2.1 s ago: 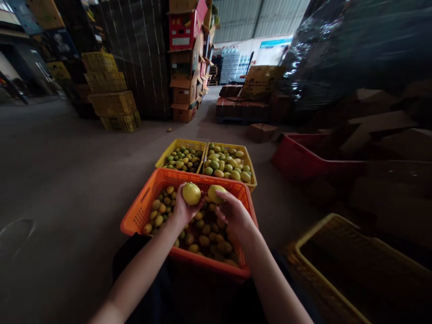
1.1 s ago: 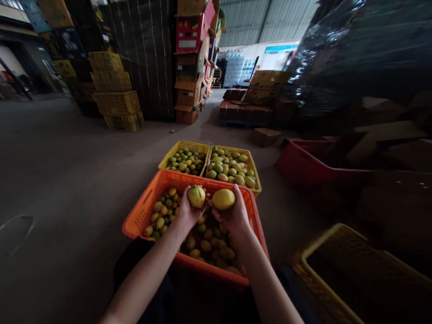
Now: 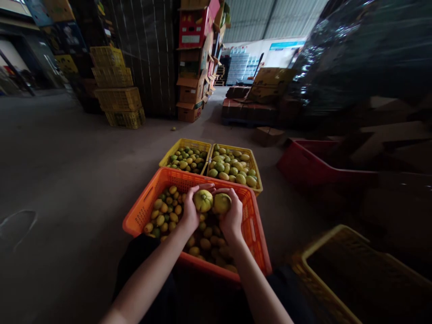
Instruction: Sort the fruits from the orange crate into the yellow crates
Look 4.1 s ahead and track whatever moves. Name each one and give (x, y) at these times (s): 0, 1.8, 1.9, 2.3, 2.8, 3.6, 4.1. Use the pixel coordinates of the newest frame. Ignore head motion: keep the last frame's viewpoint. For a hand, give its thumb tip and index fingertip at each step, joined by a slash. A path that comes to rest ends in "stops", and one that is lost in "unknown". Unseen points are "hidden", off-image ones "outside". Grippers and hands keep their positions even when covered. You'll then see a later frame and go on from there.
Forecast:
oval yellow lemon: (222, 203) hidden hidden (217, 200) (218, 206) (220, 212) (220, 203)
left hand: (198, 188)/(207, 182) (195, 190)/(200, 188) (195, 190)/(200, 189) (195, 189)/(199, 189) (200, 189)/(206, 186) (194, 189)/(198, 188) (195, 185)/(204, 179)

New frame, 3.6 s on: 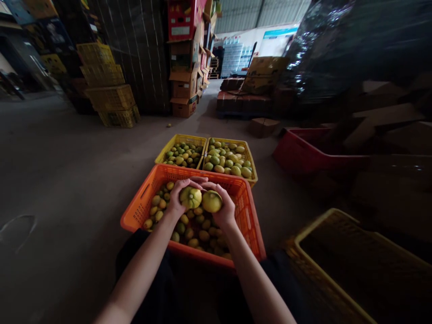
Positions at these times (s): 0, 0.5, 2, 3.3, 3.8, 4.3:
yellow lemon with green streak: (191, 197) (194, 189) (191, 190) (190, 189) (196, 188) (197, 183)
oval yellow lemon: (211, 202) (212, 194) (215, 192) hidden (215, 196) (210, 190)
left hand: (186, 182)/(189, 180) (187, 178)/(196, 172) (186, 180)/(190, 181) (187, 181)/(194, 180) (189, 181)/(196, 181) (202, 186)/(195, 175)

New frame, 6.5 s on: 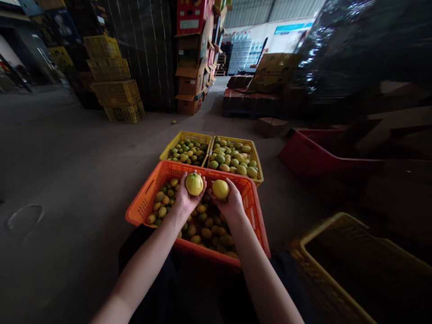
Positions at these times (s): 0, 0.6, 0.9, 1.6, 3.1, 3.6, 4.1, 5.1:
yellow lemon with green streak: (194, 184) (200, 196) (195, 194) (209, 186) (221, 186) (220, 186) (219, 185) (223, 183)
oval yellow lemon: (220, 189) hidden hidden (192, 182) (204, 181) (203, 180) (202, 179) (193, 180)
left hand: (188, 173)/(194, 170) (197, 184)/(199, 185) unknown
right hand: (223, 178)/(218, 181) (208, 181)/(202, 180) (184, 201)/(191, 183) (198, 192)/(207, 176) (224, 175)/(210, 182) (221, 177)/(208, 179) (223, 174)/(220, 172) (228, 172)/(226, 173)

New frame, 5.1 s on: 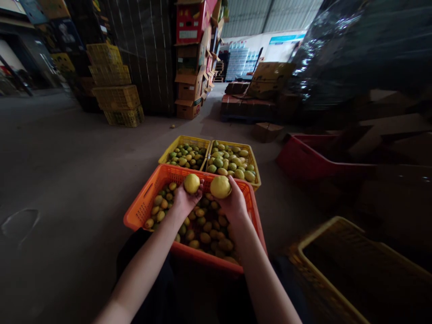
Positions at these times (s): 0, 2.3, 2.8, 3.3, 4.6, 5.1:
yellow lemon with green streak: (221, 187) hidden hidden (239, 161) stops
left hand: (188, 179)/(197, 175) (185, 225)/(184, 217) (177, 216)/(180, 212) (190, 216)/(188, 211) unknown

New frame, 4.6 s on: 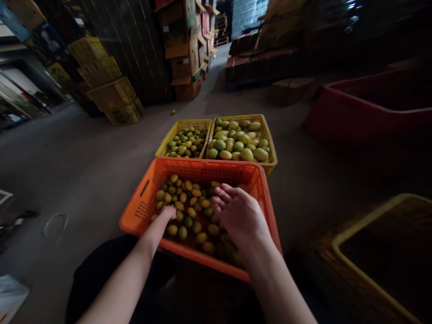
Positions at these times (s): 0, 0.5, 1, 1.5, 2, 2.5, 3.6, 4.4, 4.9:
oval yellow lemon: hidden hidden hidden (221, 192) (228, 191) (227, 191) (217, 200) (200, 195) (178, 217)
yellow-green lemon: hidden hidden hidden hidden hidden hidden (180, 191) (174, 190) (148, 198)
right hand: (228, 186)/(227, 185) (245, 180)/(245, 177) (233, 183)/(232, 179) (226, 180)/(223, 181) (232, 179)/(231, 182) (231, 179)/(230, 182) (218, 180)/(214, 185) (202, 182)/(194, 187) (180, 203)/(172, 209)

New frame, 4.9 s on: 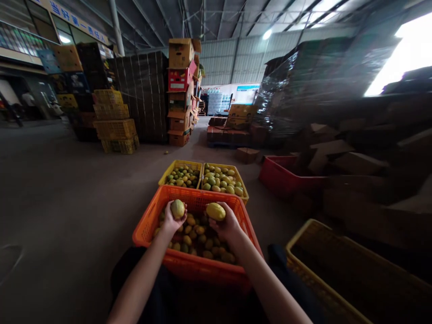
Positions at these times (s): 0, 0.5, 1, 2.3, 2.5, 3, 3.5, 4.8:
oval yellow lemon: (215, 212) (251, 301) (258, 318) (245, 312) (237, 291) (226, 244) (212, 263) (218, 255)
yellow-green lemon: (178, 209) (176, 209) (186, 221) outside outside (185, 235) (189, 262) (184, 249)
left hand: (175, 202)/(181, 202) (174, 202)/(182, 202) (185, 213)/(192, 215) outside (178, 301)/(187, 316) (180, 227)/(188, 222) (183, 250)/(189, 247) (178, 240)/(185, 237)
right hand: (216, 203)/(211, 207) (247, 279)/(239, 277) (257, 303)/(244, 298) (242, 300)/(235, 295) (239, 281)/(231, 278) (237, 232)/(220, 239) (218, 245)/(209, 250) (221, 243)/(217, 245)

